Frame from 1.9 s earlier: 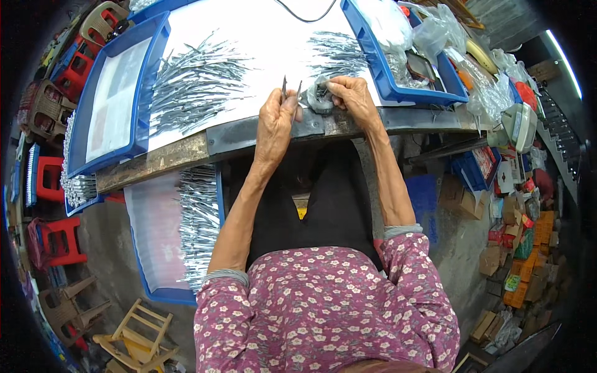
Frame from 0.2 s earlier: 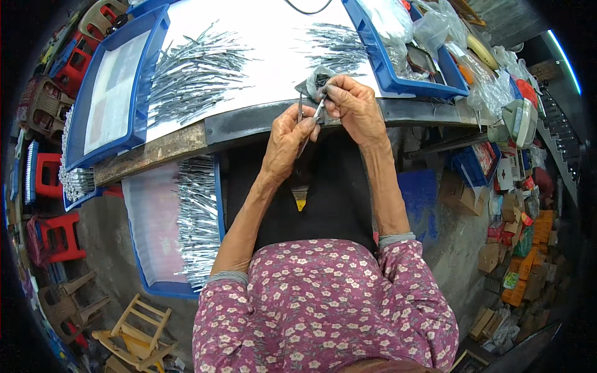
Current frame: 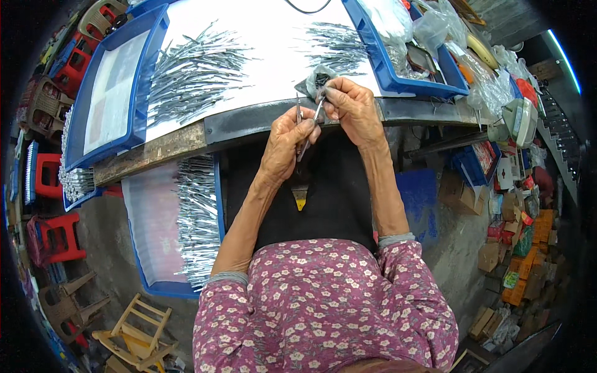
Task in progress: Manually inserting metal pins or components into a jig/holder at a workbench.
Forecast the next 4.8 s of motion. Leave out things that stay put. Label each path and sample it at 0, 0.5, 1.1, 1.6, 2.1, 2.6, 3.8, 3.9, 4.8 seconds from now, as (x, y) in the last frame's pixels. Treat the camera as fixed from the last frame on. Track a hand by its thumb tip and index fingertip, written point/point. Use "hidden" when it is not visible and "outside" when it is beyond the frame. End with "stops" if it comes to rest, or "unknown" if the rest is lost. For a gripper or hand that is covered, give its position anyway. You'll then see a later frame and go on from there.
bunch of thin metal strips: (309, 112) (309, 123) (293, 120) (244, 78) (245, 75) (277, 70) (307, 105) (307, 106) (309, 111)
left hand: (313, 120)/(317, 121) (315, 127)/(318, 128) (299, 121)/(305, 122) (244, 89)/(244, 90) (235, 87)/(236, 84) (274, 75)/(270, 72) (313, 113)/(312, 113) (314, 113)/(312, 113) (316, 120)/(315, 122)
right hand: (330, 89)/(324, 91) (328, 107)/(323, 109) (324, 80)/(326, 80) (325, 81)/(328, 80) (322, 81)/(322, 80) (332, 76)/(329, 77) (331, 93)/(323, 81) (333, 87)/(326, 81) (335, 85)/(327, 89)

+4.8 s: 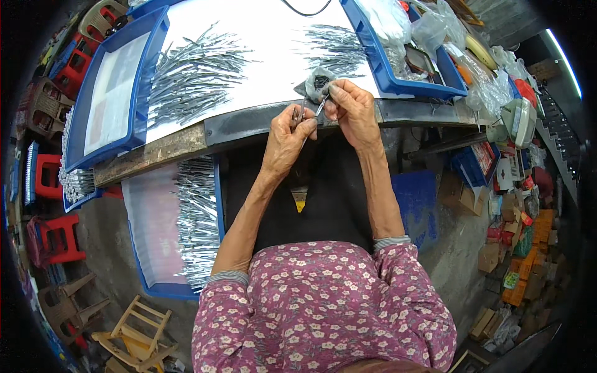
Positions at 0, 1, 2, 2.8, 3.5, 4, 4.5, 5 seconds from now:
bunch of thin metal strips: (309, 113) (309, 122) (276, 120) (332, 38) (331, 23) hidden hidden hidden
left hand: (315, 122)/(314, 123) (314, 131)/(311, 134) (286, 116)/(293, 122) (325, 47)/(333, 38) (324, 27)/(326, 25) (308, 38)/(315, 24) (232, 73)/(242, 64) (224, 92)/(231, 83)
right hand: (334, 87)/(326, 90) (327, 107)/(322, 112) (328, 103)/(330, 100) (328, 125)/(329, 115) (341, 124)/(340, 113) (338, 112)/(337, 104) (339, 107)/(334, 100) (336, 104)/(335, 98)

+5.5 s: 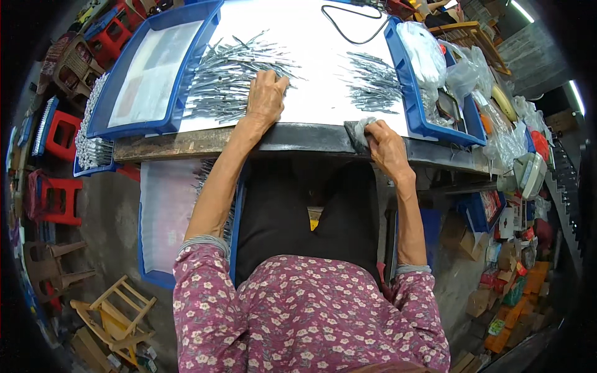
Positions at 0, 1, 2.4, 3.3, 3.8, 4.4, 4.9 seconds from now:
thin metal strip: hidden hidden (360, 142) (368, 159) (352, 158) (364, 98) (392, 109)
left hand: (276, 91)/(285, 86) (295, 92)/(301, 88) (359, 150)/(361, 148) unknown
right hand: (374, 138)/(369, 130) (370, 137)/(369, 134) (380, 135)/(378, 128) (389, 145)/(382, 141) (363, 147)/(360, 147) (370, 138)/(369, 131) (370, 140)/(369, 132)

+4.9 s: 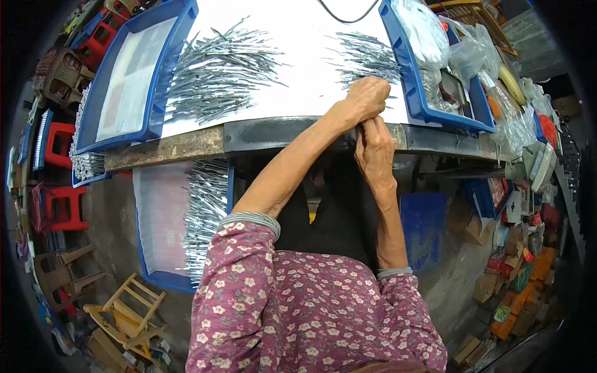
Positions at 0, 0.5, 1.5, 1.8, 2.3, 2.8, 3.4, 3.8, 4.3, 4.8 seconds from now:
thin metal strip: hidden (283, 65) (347, 117) (353, 131) (350, 135) (354, 137) (355, 143) (357, 144) (354, 150) (339, 126)
left hand: (380, 99)/(382, 97) (279, 83)/(280, 81) (341, 121)/(344, 119) (349, 136)/(351, 134) (348, 140)/(351, 137) (349, 140)/(353, 139) (351, 147)/(354, 145) (350, 149)/(353, 148) (350, 153)/(349, 151) (343, 127)/(343, 123)
right hand: (364, 129)/(362, 120) (368, 125)/(365, 119) (382, 120)/(375, 117) (383, 121)/(377, 119) (378, 127)/(377, 114) (376, 124)/(367, 119) (375, 126)/(366, 125) (373, 128)/(364, 130) (365, 140)/(359, 141) (373, 117)/(370, 116)

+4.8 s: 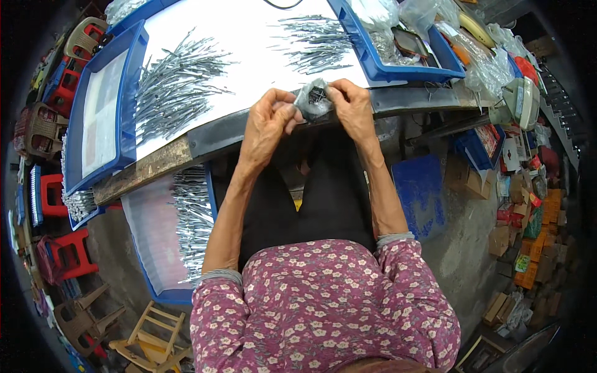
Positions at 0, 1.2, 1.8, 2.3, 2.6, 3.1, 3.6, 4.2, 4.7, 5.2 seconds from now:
thin metal strip: (291, 106) (307, 50) hidden hidden hidden hidden hidden hidden hidden hidden
thin metal strip: hidden hidden (236, 86) (275, 78) (294, 106) (305, 114) (305, 116) (306, 119) (305, 123) (306, 128)
left hand: (294, 106)/(295, 103) (299, 65)/(302, 64) (231, 85)/(233, 83) (270, 84)/(276, 79) (297, 114)/(297, 106) (302, 126)/(304, 118) (300, 126)/(303, 121) (300, 127)/(303, 123) (300, 133)/(300, 130) (303, 136)/(301, 133)
right hand: (326, 89)/(324, 89) (323, 100)/(323, 95) (329, 90)/(331, 86) (329, 93)/(328, 91) (327, 98)/(327, 91) (322, 95)/(318, 93) (320, 94)/(316, 92) (318, 99)/(315, 98) (313, 106)/(312, 106) (319, 111)/(317, 111)

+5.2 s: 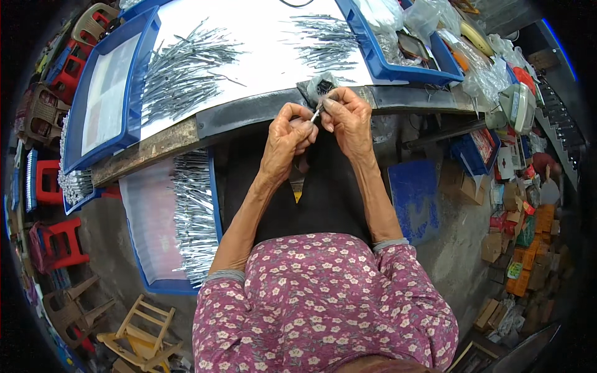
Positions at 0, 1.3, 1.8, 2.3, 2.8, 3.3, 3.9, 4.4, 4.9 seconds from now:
thin metal strip: (315, 115) (313, 120) (312, 120) (313, 121) (291, 106) (297, 81) (351, 46) hidden hidden
left hand: (312, 122)/(310, 120) (311, 128)/(311, 117) (310, 128)/(310, 116) (313, 128)/(313, 119) (290, 113)/(292, 106) (291, 91)/(296, 81) (343, 55)/(344, 55) (296, 54)/(301, 51) (231, 78)/(232, 75)
right hand: (328, 100)/(326, 101) (326, 106)/(324, 106) (322, 108)/(320, 108) (321, 115)/(319, 115) (334, 84)/(333, 85) (325, 88)/(330, 84) (332, 87)/(333, 83) (342, 81)/(343, 81) (333, 85)/(335, 75)

